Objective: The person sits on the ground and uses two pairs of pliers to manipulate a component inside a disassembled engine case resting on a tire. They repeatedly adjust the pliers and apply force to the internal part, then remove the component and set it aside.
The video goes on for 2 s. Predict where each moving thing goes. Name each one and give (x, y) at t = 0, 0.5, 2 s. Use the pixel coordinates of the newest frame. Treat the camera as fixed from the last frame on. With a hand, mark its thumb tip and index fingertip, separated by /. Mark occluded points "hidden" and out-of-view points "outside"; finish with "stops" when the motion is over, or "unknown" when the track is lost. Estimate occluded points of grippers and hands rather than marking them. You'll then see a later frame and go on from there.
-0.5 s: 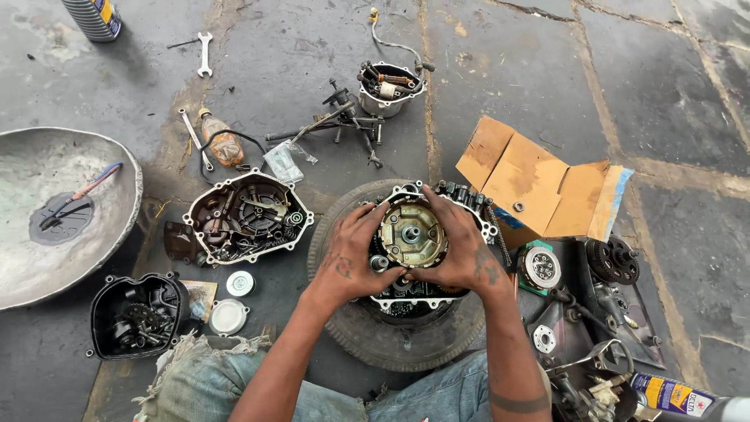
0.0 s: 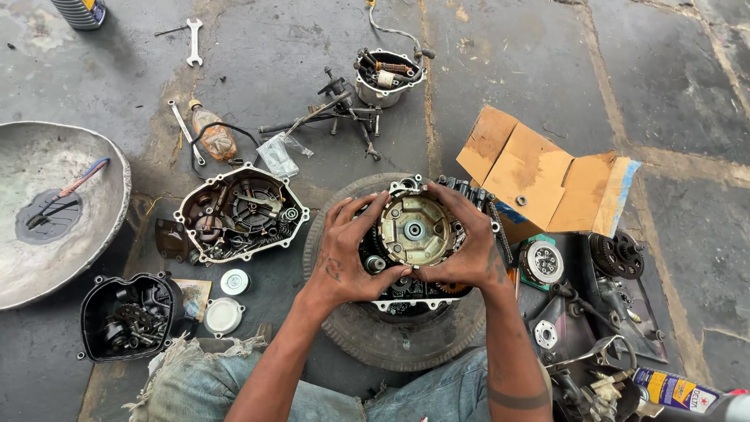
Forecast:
round brass-colored clutch basket: (416, 230) (499, 231) outside
left hand: (409, 272)/(386, 192) (396, 257)/(369, 170) unknown
right hand: (411, 268)/(429, 183) (491, 286)/(536, 176) outside

